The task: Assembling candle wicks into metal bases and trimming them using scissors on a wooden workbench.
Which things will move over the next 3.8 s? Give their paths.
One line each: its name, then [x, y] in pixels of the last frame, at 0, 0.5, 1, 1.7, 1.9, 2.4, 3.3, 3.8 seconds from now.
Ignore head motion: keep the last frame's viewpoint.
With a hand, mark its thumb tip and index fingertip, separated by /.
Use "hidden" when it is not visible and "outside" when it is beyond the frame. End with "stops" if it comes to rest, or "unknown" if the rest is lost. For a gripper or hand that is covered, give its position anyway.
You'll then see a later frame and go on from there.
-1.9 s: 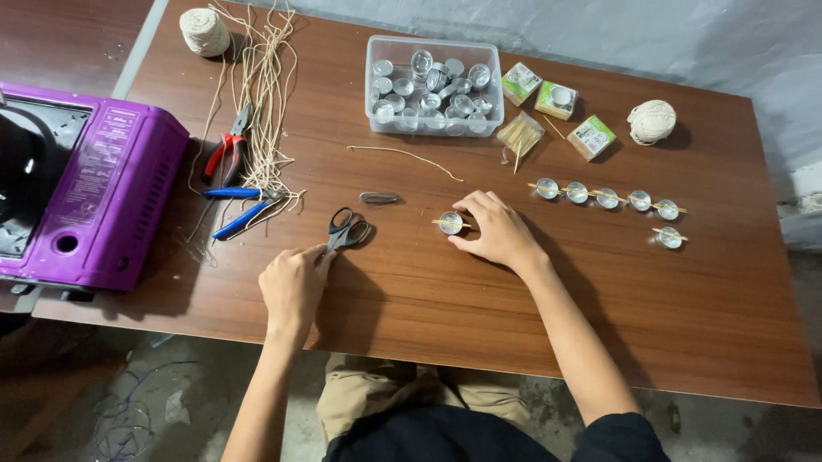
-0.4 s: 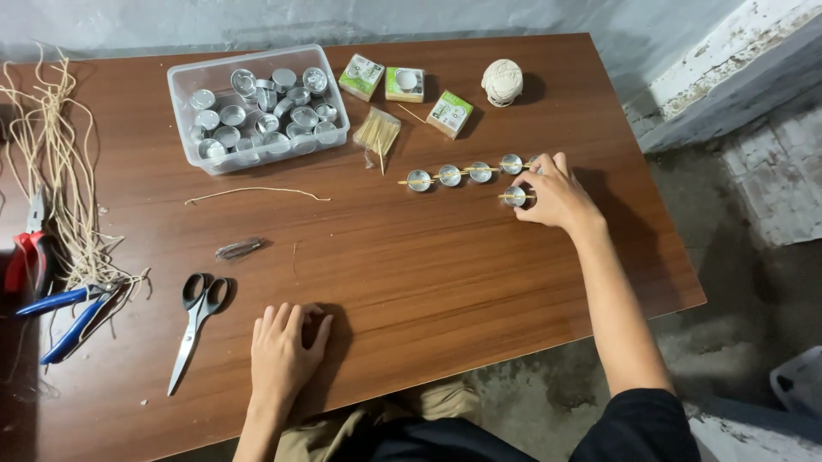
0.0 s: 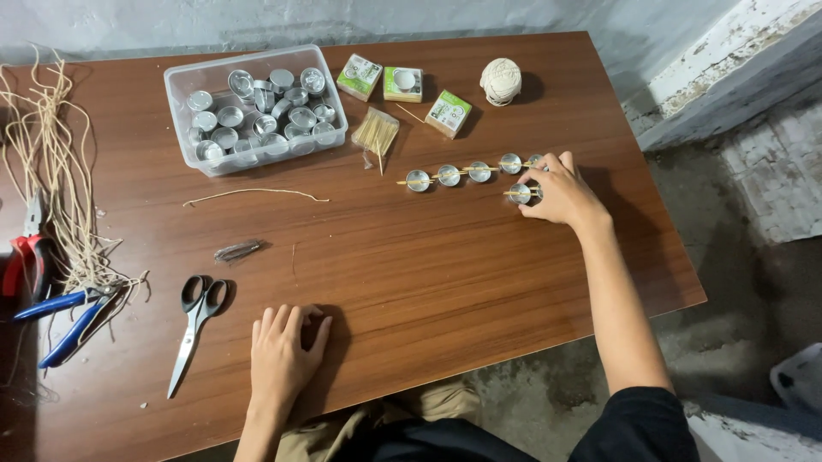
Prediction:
empty metal tealight cup: hidden hidden hidden hidden hidden hidden [239, 87] [328, 253]
left hand: [327, 321]/[313, 321] [327, 323]/[314, 321] [312, 322]/[303, 327] [277, 326]/[267, 336] [280, 325]/[270, 334] [283, 325]/[271, 338] [277, 325]/[264, 333] [330, 264]/[322, 233]
right hand: [520, 209]/[522, 186] [521, 211]/[520, 185] [433, 159]/[432, 141] [279, 126]/[298, 108] [291, 123]/[296, 100] [249, 94]/[252, 74] [237, 102]/[228, 84] [332, 244]/[332, 223]

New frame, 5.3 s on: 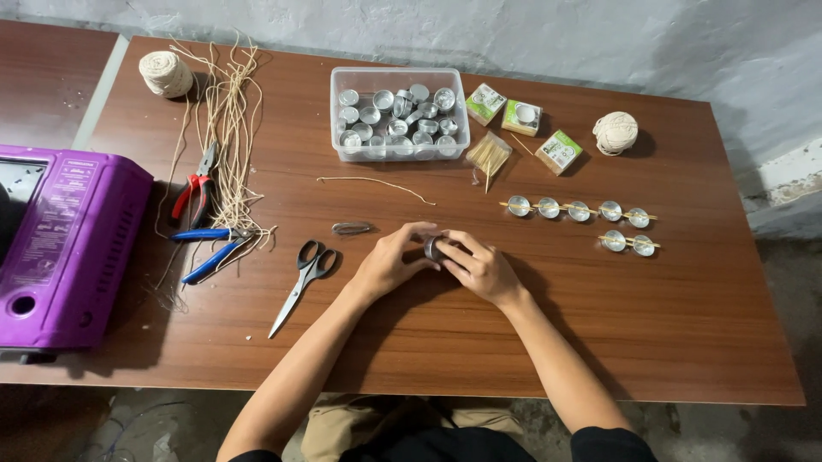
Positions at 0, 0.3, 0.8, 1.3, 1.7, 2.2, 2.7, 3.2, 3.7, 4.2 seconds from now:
empty metal tealight cup: [434, 248] [434, 245] [439, 243] [444, 234] stops
left hand: [439, 266]/[435, 226] [441, 266]/[435, 227] [425, 254]/[421, 221] [427, 254]/[424, 227] [425, 253]/[423, 228] stops
right hand: [444, 260]/[437, 246] [442, 259]/[430, 250] [447, 254]/[444, 244] [527, 167]/[528, 151] [524, 151]/[524, 143] [476, 161]/[489, 122] [480, 164]/[481, 124] [487, 155]/[485, 144] [485, 189]/[487, 190] [473, 197]/[476, 192]

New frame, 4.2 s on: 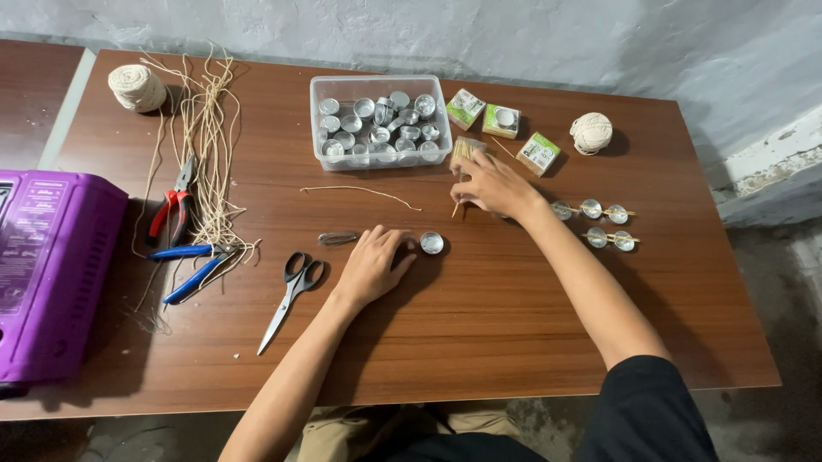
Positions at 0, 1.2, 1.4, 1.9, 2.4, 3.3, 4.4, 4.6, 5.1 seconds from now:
pair of wooden toothpicks: [457, 205] [424, 255] [427, 261] [424, 254] [427, 257] [414, 271] [417, 263] stops
left hand: [411, 260]/[409, 241] [422, 249]/[419, 242] [426, 252]/[423, 245] [421, 249]/[419, 243] [425, 255]/[422, 248] [366, 247]/[353, 231] [374, 249]/[360, 244] [373, 246]/[362, 246] [369, 239]/[361, 239]
right hand: [460, 203]/[462, 198] [426, 263]/[423, 250] [424, 264]/[424, 251] [423, 267]/[423, 256] [424, 266]/[424, 255] [421, 273]/[420, 271] [425, 268]/[422, 263] stops

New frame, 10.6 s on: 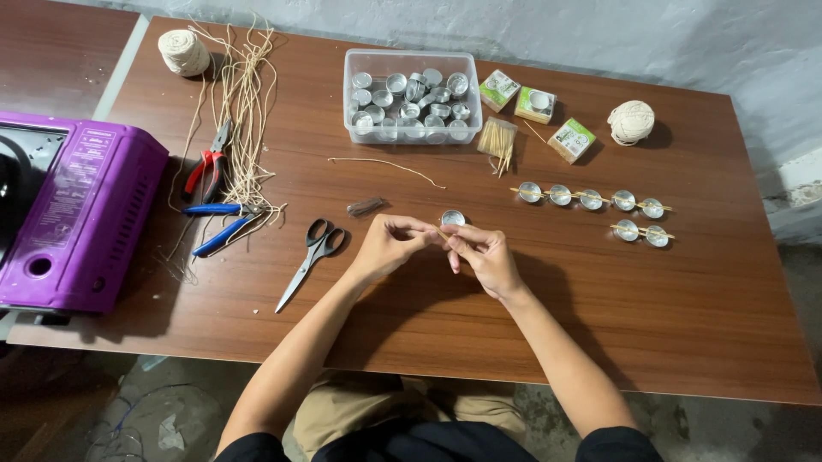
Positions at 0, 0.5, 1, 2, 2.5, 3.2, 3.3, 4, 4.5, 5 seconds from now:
pair of wooden toothpicks: [444, 235] [441, 239] [439, 243] [437, 248] [440, 252] [443, 260] [443, 256] [447, 237] [464, 257] [464, 254]
single thin wire piece: hidden hidden hidden [427, 253] [425, 264] [447, 280] [450, 278] hidden hidden hidden
left hand: [437, 235]/[441, 226] [429, 238]/[436, 232] [431, 245]/[435, 239] [427, 247]/[421, 242] [432, 244]/[427, 241] [437, 255]/[434, 252] [437, 250]/[433, 247] [438, 239]/[436, 235] [452, 250]/[451, 248] [452, 244]/[450, 244]
right hand: [449, 238]/[442, 224] [448, 241]/[441, 230] [448, 246]/[439, 235] [443, 250]/[436, 238] [448, 256]/[438, 243] [450, 263]/[439, 250] [450, 258]/[440, 248] [449, 242]/[446, 235] [453, 235]/[448, 243] [449, 240]/[447, 245]

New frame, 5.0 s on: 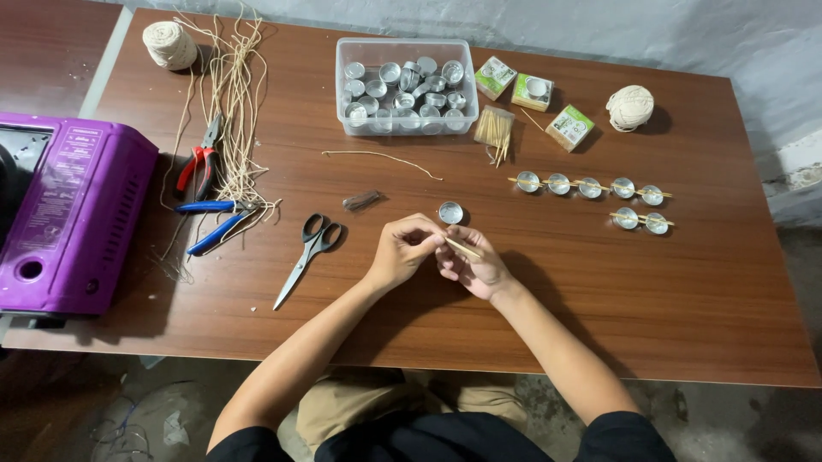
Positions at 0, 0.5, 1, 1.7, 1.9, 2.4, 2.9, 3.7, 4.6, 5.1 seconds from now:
pair of wooden toothpicks: [462, 248] [456, 226] [442, 223] [466, 243] [462, 234] [443, 224] [464, 255] [462, 219] [451, 229] [442, 222]
left hand: [450, 238]/[448, 238] [437, 222]/[437, 220] [438, 225]/[433, 222] [445, 240]/[444, 236] [443, 231]/[441, 226] [434, 222]/[431, 219] [447, 249]/[443, 247] [442, 222]/[438, 217] [437, 236]/[433, 231] [440, 230]/[437, 224]
right hand: [447, 234]/[445, 239] [437, 231]/[436, 232] [450, 225]/[450, 225] [444, 244]/[445, 240] [441, 240]/[442, 238] [445, 228]/[445, 227] [452, 241]/[452, 243] [442, 225]/[446, 226] [442, 227]/[446, 227] [442, 226]/[440, 222]

